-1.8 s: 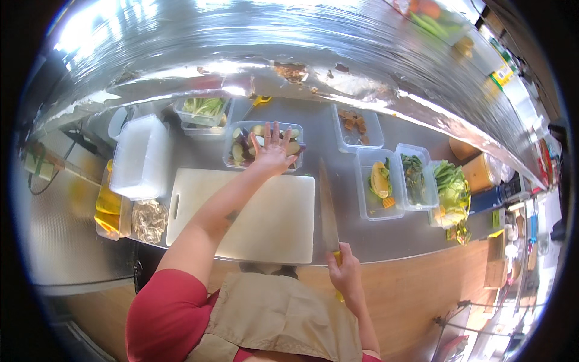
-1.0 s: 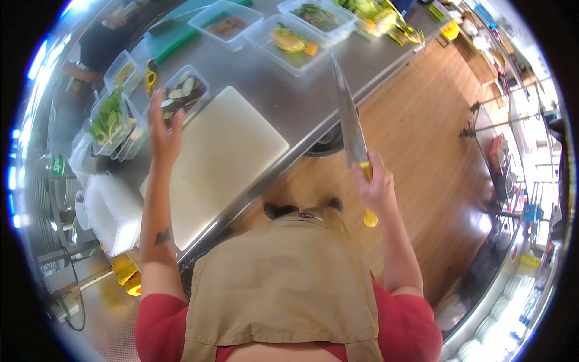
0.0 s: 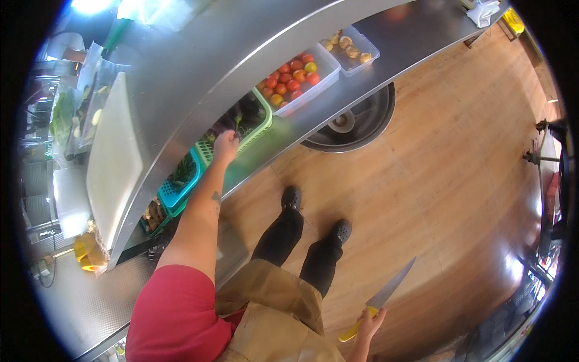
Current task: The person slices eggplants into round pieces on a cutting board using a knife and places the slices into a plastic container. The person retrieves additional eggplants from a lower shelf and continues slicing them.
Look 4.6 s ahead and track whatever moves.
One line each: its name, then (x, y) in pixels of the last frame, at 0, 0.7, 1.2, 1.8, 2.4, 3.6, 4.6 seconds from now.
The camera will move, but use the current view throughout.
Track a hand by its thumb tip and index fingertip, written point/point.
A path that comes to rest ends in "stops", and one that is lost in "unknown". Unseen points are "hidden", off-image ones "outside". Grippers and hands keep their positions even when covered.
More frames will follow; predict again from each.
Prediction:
yellow-handled chef's knife: (378, 300) (381, 274) (403, 244) (155, 143) (113, 151) (117, 148) (117, 154)
long purple eggplant: hidden hidden (250, 230) (113, 175) (108, 181) stops
left hand: (237, 140)/(232, 132) (246, 116)/(236, 110) (229, 239)/(238, 240) (114, 200)/(104, 185) (113, 188)/(103, 174) (114, 180)/(110, 168) (113, 180)/(111, 171)
right hand: (364, 311)/(376, 305) (367, 288)/(380, 280) (388, 273)/(404, 254) (174, 203)/(176, 181) (121, 171)/(115, 153) (118, 152)/(120, 135) (121, 160)/(118, 142)

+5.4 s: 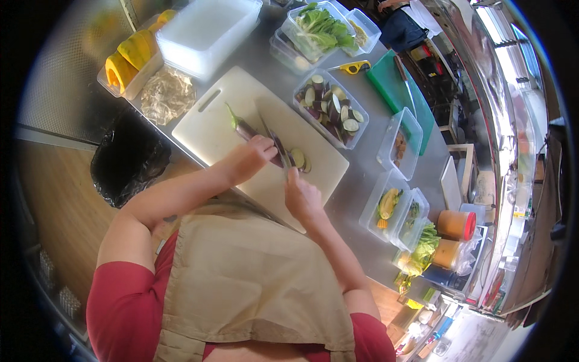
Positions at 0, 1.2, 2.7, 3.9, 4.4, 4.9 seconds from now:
yellow-handled chef's knife: (283, 156) (275, 148) (263, 147) (259, 132) (258, 152) (280, 153)
long purple eggplant: (257, 141) (251, 138) (239, 129) (235, 124) (235, 127) (123, 132)
left hand: (263, 157)/(271, 152) (249, 144)/(259, 139) (234, 134)/(244, 130) (232, 130)/(240, 123) (232, 133)/(239, 127) (163, 141)/(162, 120)
right hand: (286, 188)/(294, 182) (276, 171)/(285, 164) (267, 174)/(276, 169) (260, 160)/(270, 153) (259, 172)/(267, 166) (281, 182)/(288, 179)

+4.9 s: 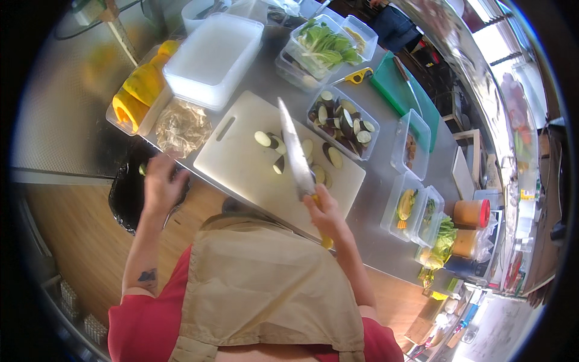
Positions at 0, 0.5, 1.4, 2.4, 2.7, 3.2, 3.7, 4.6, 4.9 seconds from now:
yellow-handled chef's knife: (301, 172) (345, 213) (342, 175) (371, 218) (366, 223) (364, 226) (366, 215) (360, 231) (357, 232)
bunch of eggplant slices: (306, 156) (315, 165) (334, 137) (352, 124) (344, 122) stops
small round eggplant piece: (264, 139) (264, 139) (264, 139) (264, 139) (264, 139) (273, 165) (320, 91) hidden hidden
oval eggplant slice: hidden hidden hidden (327, 153) (327, 153) (327, 153) (327, 153) (328, 158) (344, 160)
left hand: (185, 173)/(182, 153) (290, 189)/(318, 149) (336, 151)/(343, 130) (360, 151)/(366, 146) (351, 157)/(368, 148) (275, 171)/(283, 158) (331, 100)/(328, 85) (314, 165)/(330, 162) (337, 156)/(347, 153)
right hand: (306, 199)/(311, 195) (349, 231)/(354, 229) (344, 183)/(349, 180) (369, 234)/(371, 233) (366, 237)/(370, 236) (360, 241)/(366, 234) (362, 238)/(366, 232) (354, 253)/(358, 248) (352, 250)/(357, 244)

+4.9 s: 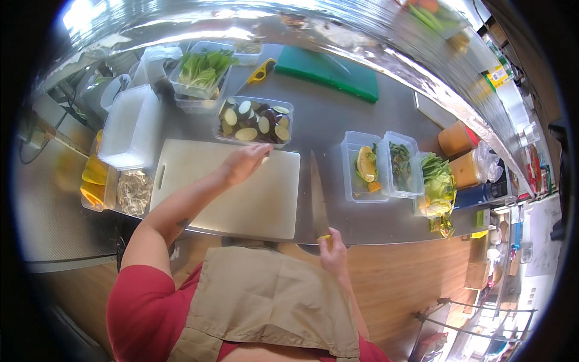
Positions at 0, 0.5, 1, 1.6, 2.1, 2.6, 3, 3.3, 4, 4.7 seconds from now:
yellow-handled chef's knife: (320, 217) (324, 217) (330, 208) (317, 196) stops
clear container of eggplant slices: (254, 122) (254, 122) (254, 122) (257, 122) (202, 171) (23, 216) (51, 54) (62, 33) outside outside
oval eggplant slice: (265, 155) (283, 135) hidden hidden hidden hidden hidden hidden hidden hidden
left hand: (262, 154)/(270, 147) (283, 129)/(286, 125) (258, 144)/(261, 153) (252, 141)/(254, 143) (195, 204)/(199, 195) unknown
right hand: (322, 238)/(327, 229) (326, 238)/(332, 229) (326, 226)/(333, 210) (324, 207)/(331, 186) (271, 187)/(252, 185) (74, 224)/(45, 248) unknown

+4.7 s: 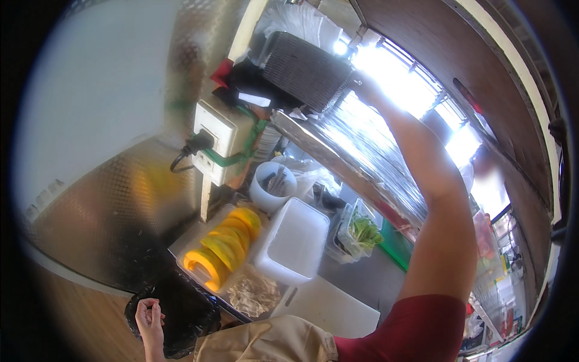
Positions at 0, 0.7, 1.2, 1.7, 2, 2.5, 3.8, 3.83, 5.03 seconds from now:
left hand: (156, 302)/(157, 302) (238, 278)/(237, 275) (281, 334)/(276, 331) outside outside outside (445, 356)/(446, 351) (445, 356)/(447, 350) outside
right hand: (345, 84)/(349, 77) (350, 340)/(355, 329) outside outside outside outside (503, 299)/(511, 287) (503, 299)/(510, 287) outside

